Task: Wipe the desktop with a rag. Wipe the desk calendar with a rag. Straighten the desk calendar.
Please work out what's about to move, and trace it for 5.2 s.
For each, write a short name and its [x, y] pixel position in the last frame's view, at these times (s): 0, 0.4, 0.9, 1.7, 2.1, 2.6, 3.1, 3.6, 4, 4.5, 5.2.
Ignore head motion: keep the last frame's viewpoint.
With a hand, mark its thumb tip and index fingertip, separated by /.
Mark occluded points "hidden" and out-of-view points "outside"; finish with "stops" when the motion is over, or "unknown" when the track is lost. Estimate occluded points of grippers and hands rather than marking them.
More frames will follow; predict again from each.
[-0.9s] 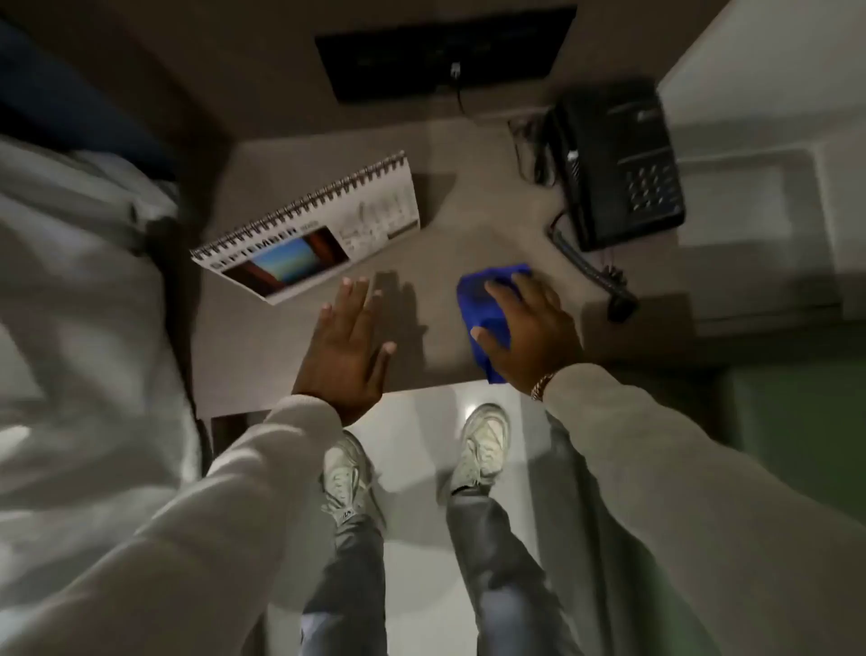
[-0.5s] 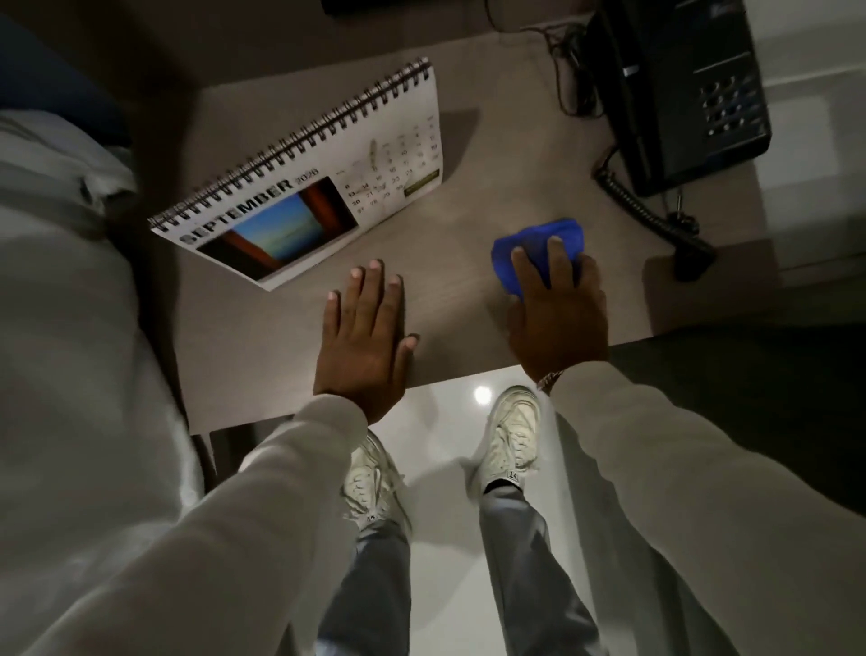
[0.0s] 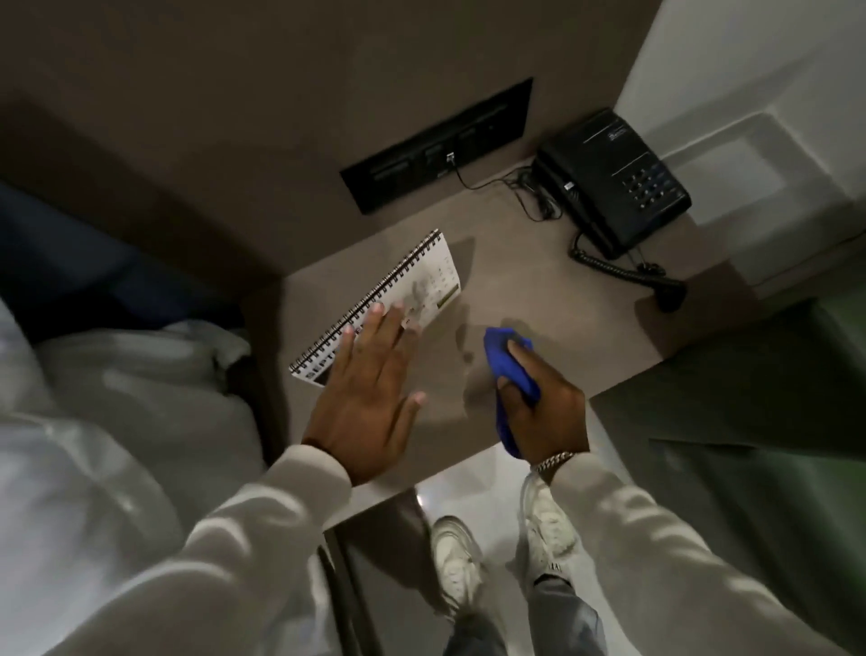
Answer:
blue rag: [511, 383] [453, 354] [436, 326] [428, 318] [426, 331] [425, 323] [433, 306] [418, 339] [523, 343] [577, 327] [576, 362]
spiral-bound desk calendar: [386, 311] [395, 313] [396, 316] [395, 310] [394, 312] [392, 311] [388, 310] [386, 315] [400, 323] [378, 326] [390, 315]
left hand: [422, 391]/[411, 324] [404, 329]/[395, 250] [406, 335]/[406, 251] [408, 332]/[410, 254] [413, 334]/[406, 252] [409, 334]/[400, 256] [407, 336]/[407, 257] [402, 338]/[399, 259] [410, 337]/[402, 263] [489, 412]/[449, 374] [369, 381]/[322, 358]
right hand: [505, 381]/[513, 341] [445, 350]/[463, 321] [406, 335]/[442, 308] [385, 341]/[416, 310] [389, 350]/[409, 323] [389, 346]/[409, 317] [394, 330]/[414, 299] [385, 360]/[409, 327] [523, 378]/[517, 338] [542, 374]/[551, 320] [443, 246]/[438, 247]

